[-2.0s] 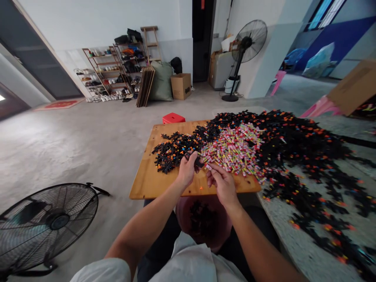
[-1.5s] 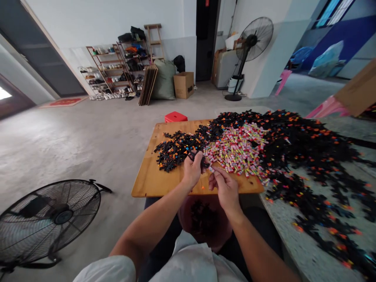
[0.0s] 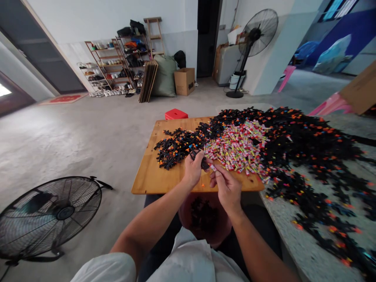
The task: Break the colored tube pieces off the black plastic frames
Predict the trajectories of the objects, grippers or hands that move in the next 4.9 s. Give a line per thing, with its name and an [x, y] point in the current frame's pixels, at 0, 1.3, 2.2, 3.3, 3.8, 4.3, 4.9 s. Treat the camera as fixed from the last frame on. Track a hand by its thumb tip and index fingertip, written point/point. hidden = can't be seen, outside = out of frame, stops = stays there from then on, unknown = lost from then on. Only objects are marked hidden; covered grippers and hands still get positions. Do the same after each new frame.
black plastic toy gun frame: [200, 159] [197, 161] [200, 161] [195, 166] [195, 163] [195, 164] [193, 172]
pink and white tube: [213, 168] [210, 170] [211, 170] hidden [206, 172] [208, 175] [210, 179]
left hand: [205, 150]/[205, 159] [199, 151]/[200, 160] [206, 156]/[205, 163] [203, 173]/[205, 180] [203, 172]/[204, 179] [205, 172]/[204, 180] [208, 180]/[211, 181]
right hand: [217, 172]/[213, 166] [214, 173]/[210, 169] [216, 175]/[212, 169] [210, 175]/[206, 172] [212, 177]/[208, 170] [213, 180]/[208, 173] [214, 179]/[209, 175]

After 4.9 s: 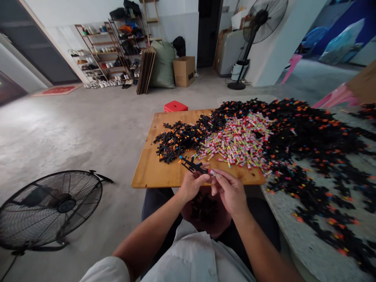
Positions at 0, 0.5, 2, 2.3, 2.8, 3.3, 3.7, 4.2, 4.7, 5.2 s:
black plastic toy gun frame: hidden hidden [191, 157] [193, 162] [195, 169] [197, 166] [199, 166] [200, 168] [201, 170] hidden
pink and white tube: hidden hidden hidden [210, 157] [206, 159] [206, 162] [211, 166] [210, 167] [208, 166] hidden
left hand: [210, 175]/[213, 176] [208, 179]/[211, 177] [194, 159]/[190, 163] [197, 164]/[193, 167] [198, 162]/[197, 160] [204, 169]/[207, 169] [207, 168]/[206, 170] [208, 170]/[208, 172] [210, 171]/[208, 176] [196, 160]/[197, 161]
right hand: [216, 174]/[211, 170] [212, 182]/[206, 178] [206, 158]/[205, 158] [208, 157]/[209, 157] [209, 161]/[207, 160] [210, 161]/[206, 160] [213, 164]/[211, 164] [213, 164]/[211, 165] [209, 163]/[207, 164] [212, 172]/[212, 177]

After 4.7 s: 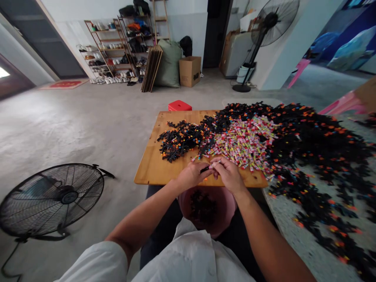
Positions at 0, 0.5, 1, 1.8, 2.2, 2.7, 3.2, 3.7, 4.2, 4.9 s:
black plastic toy gun frame: hidden hidden [203, 146] [204, 155] [208, 160] [209, 161] [210, 167] hidden hidden hidden
black plastic toy gun frame: hidden hidden hidden hidden hidden hidden hidden hidden [203, 142] [205, 161]
pink and white tube: hidden hidden hidden hidden hidden hidden hidden [222, 164] [225, 161] [216, 159]
left hand: [213, 171]/[210, 175] [199, 159]/[200, 160] [205, 150]/[204, 147] [210, 160]/[209, 154] [214, 164]/[215, 164] [215, 162]/[216, 164] [217, 170]/[215, 177] [208, 153]/[207, 155] [211, 144]/[209, 147] [207, 171]/[213, 163]
right hand: [213, 163]/[211, 164] [214, 172]/[214, 177] [216, 159]/[216, 156] [218, 159]/[216, 158] [220, 159]/[218, 158] [222, 160]/[219, 162] [219, 161]/[218, 164] [214, 182]/[213, 186] [221, 161]/[220, 163] [217, 160]/[213, 160]

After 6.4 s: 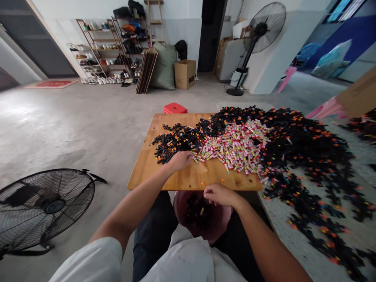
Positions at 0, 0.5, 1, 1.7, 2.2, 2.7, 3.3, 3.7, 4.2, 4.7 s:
black plastic toy gun frame: hidden [198, 140] [205, 153] [209, 167] [210, 170] [201, 215] hidden hidden hidden hidden
pink and white tube: hidden hidden [226, 162] [221, 167] [220, 169] hidden hidden hidden hidden hidden
black plastic toy gun frame: hidden hidden hidden hidden hidden hidden [184, 154] [187, 158] [193, 167] [195, 171]
pink and white tube: hidden hidden hidden hidden hidden hidden [194, 157] [204, 162] [203, 166] [204, 171]
left hand: [194, 158]/[195, 160] [196, 149]/[200, 146] [210, 155]/[209, 156] [218, 171]/[215, 173] [217, 173]/[216, 174] [208, 183]/[205, 181] [180, 161]/[187, 161] [188, 161]/[189, 157] [199, 170]/[201, 166] [201, 175]/[201, 172]
right hand: [205, 195]/[205, 199] [202, 162]/[201, 159] [223, 161]/[222, 163] [222, 167]/[222, 167] [221, 167]/[221, 168] [211, 185]/[211, 189] [193, 158]/[193, 156] [200, 161]/[200, 163] [205, 166]/[203, 166] [204, 171]/[201, 172]

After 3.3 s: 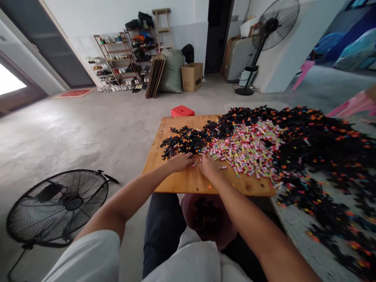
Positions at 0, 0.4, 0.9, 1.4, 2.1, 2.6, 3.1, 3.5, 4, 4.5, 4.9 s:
black plastic toy gun frame: [191, 157] [194, 160] [201, 169] [202, 174] hidden hidden hidden hidden hidden hidden hidden
pink and white tube: [201, 160] [211, 165] [211, 169] [211, 174] hidden hidden hidden hidden hidden hidden hidden
black plastic toy gun frame: hidden hidden hidden hidden [179, 160] [185, 165] [195, 157] [198, 160] [199, 160] [200, 162] [200, 164]
pink and white tube: hidden hidden hidden hidden hidden [194, 173] [202, 171] [203, 171] [205, 173] stops
left hand: [187, 163]/[194, 163] [195, 163]/[196, 159] [206, 173]/[208, 169] [208, 178]/[208, 175] [181, 165]/[178, 159] [188, 158]/[188, 158] [189, 148]/[192, 148] [192, 147]/[195, 147] [194, 149]/[197, 149] [196, 150]/[198, 151] [194, 150]/[197, 153]
right hand: [200, 161]/[200, 159] [207, 164]/[208, 166] [212, 169]/[210, 169] [211, 175]/[209, 175] [200, 166]/[195, 165] [197, 174]/[198, 174] [199, 172]/[199, 169] [201, 172]/[198, 174] [203, 174]/[203, 182] stops

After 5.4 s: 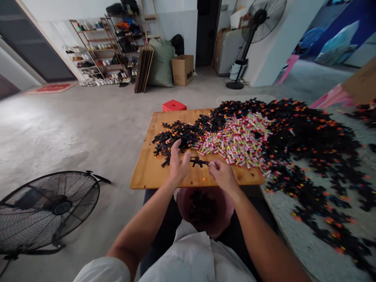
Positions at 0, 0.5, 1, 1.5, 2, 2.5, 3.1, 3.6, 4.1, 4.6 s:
black plastic toy gun frame: [199, 162] [201, 167] [206, 169] [205, 170] [206, 172] [204, 178] [204, 184] [195, 201] hidden hidden
pink and white tube: [211, 164] [214, 166] [211, 168] [210, 169] [210, 171] [209, 178] [210, 184] hidden hidden hidden
black plastic toy gun frame: hidden hidden hidden hidden hidden hidden hidden hidden [171, 159] [185, 163]
pink and white tube: [214, 160] [214, 160] [214, 160] [214, 160] [214, 160] [214, 160] [214, 160] [214, 160] [212, 160] [199, 163]
left hand: [193, 152]/[187, 145] [204, 170]/[208, 169] [208, 177]/[208, 167] [207, 176]/[207, 168] [208, 179]/[206, 171] [207, 184]/[202, 179] [210, 191]/[209, 182] [196, 180]/[196, 173] [173, 165]/[170, 156] [190, 168]/[185, 163]
right hand: [208, 163]/[209, 169] [214, 167]/[213, 166] [212, 167]/[210, 172] [210, 168]/[210, 172] [209, 169]/[210, 175] [209, 179]/[207, 180] [210, 185]/[208, 188] [210, 199]/[211, 203] [216, 161]/[213, 161] [198, 163]/[199, 163]

